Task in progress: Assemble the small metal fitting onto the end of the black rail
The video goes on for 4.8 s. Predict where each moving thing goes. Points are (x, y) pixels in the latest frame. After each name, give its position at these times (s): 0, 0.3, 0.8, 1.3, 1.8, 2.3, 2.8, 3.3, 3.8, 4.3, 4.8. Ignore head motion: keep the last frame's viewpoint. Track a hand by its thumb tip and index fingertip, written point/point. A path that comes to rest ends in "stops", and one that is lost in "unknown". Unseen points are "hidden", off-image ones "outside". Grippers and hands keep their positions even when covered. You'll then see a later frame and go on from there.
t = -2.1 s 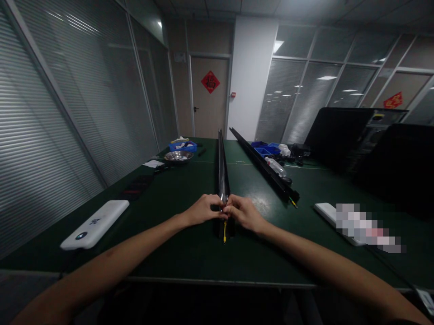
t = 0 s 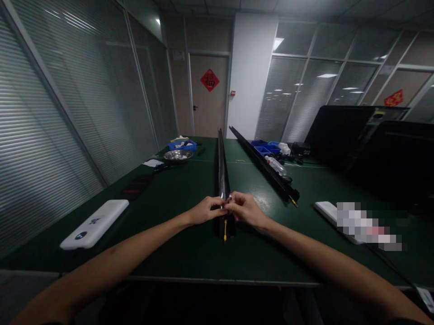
left hand: (229, 213)/(231, 215) (229, 214)/(230, 213) (228, 214)/(230, 214) (228, 214)/(231, 215) (227, 213)/(231, 213) (228, 212)/(230, 210) (228, 212)/(229, 211) (228, 210)/(230, 213) (225, 214)/(231, 214) (226, 245)/(226, 241) (220, 246)/(232, 241)

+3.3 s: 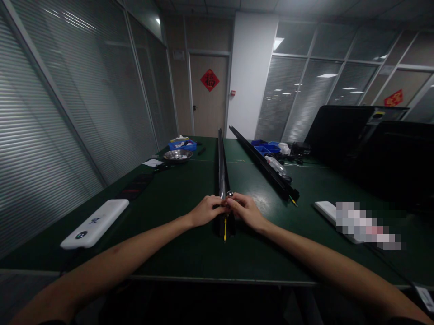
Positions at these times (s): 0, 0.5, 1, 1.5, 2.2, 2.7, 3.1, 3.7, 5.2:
left hand: (228, 210)/(230, 213) (225, 214)/(231, 213) (226, 245)/(226, 240) (220, 245)/(231, 240) (220, 241)/(229, 231) (216, 248)/(231, 233) (217, 242)/(232, 233) (228, 236)/(222, 239) (228, 209)/(227, 207)

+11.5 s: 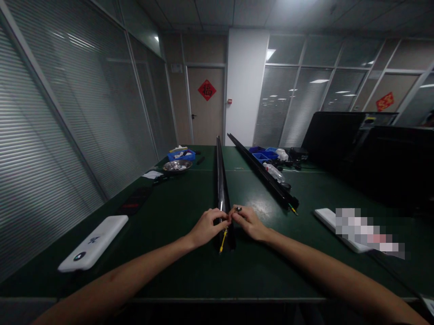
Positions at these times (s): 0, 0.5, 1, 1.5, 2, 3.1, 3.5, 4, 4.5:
small silver metal tool: (238, 209) (239, 210) (240, 208) (237, 207) (236, 207) (237, 207) (236, 212) (230, 216) (230, 203)
left hand: (230, 223)/(230, 225) (217, 216)/(225, 215) (221, 220)/(227, 218) (221, 222)/(228, 218) (227, 223)/(230, 220) (232, 219)/(229, 226) (230, 221)/(228, 229) (230, 222)/(227, 225) (230, 223)/(229, 221)
right hand: (233, 215)/(231, 223) (233, 214)/(231, 222) (233, 212)/(230, 220) (232, 210)/(225, 217) (230, 212)/(227, 219) (229, 216)/(230, 220) (230, 221)/(231, 225) (224, 224)/(231, 226) (227, 210)/(226, 216)

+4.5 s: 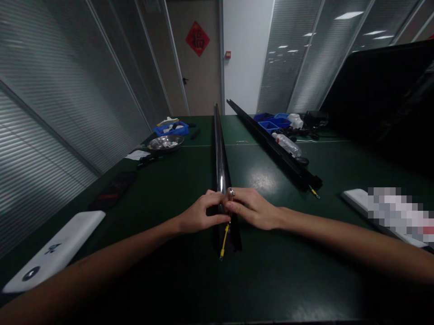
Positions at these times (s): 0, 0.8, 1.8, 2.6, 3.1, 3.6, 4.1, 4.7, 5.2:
small silver metal tool: (231, 194) (239, 200) (234, 207) (242, 195) (241, 197) (243, 205) (236, 211) (232, 200) (241, 203)
right hand: (226, 206)/(226, 213) (233, 210)/(232, 218) (228, 221)/(231, 226) (235, 203)/(233, 213) (234, 208)/(234, 215) (234, 215)/(235, 219) (229, 225)/(231, 225) (228, 214)/(229, 219) (237, 215)/(235, 221)

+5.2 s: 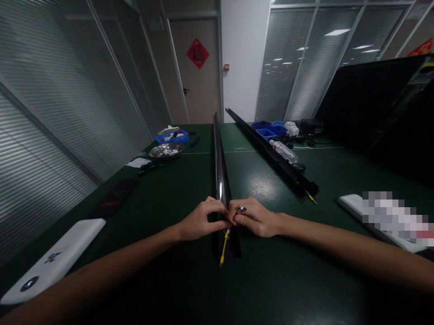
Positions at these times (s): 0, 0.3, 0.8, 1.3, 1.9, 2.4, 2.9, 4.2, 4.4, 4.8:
small silver metal tool: (240, 209) (242, 210) (241, 208) (240, 210) (235, 213) (226, 211) (225, 207) (229, 197) stops
right hand: (236, 222)/(235, 227) (236, 222)/(234, 228) (235, 221)/(233, 227) (234, 223)/(231, 228) (229, 228)/(229, 229) (223, 224)/(223, 228) (221, 221)/(223, 227) (228, 206)/(227, 213) stops

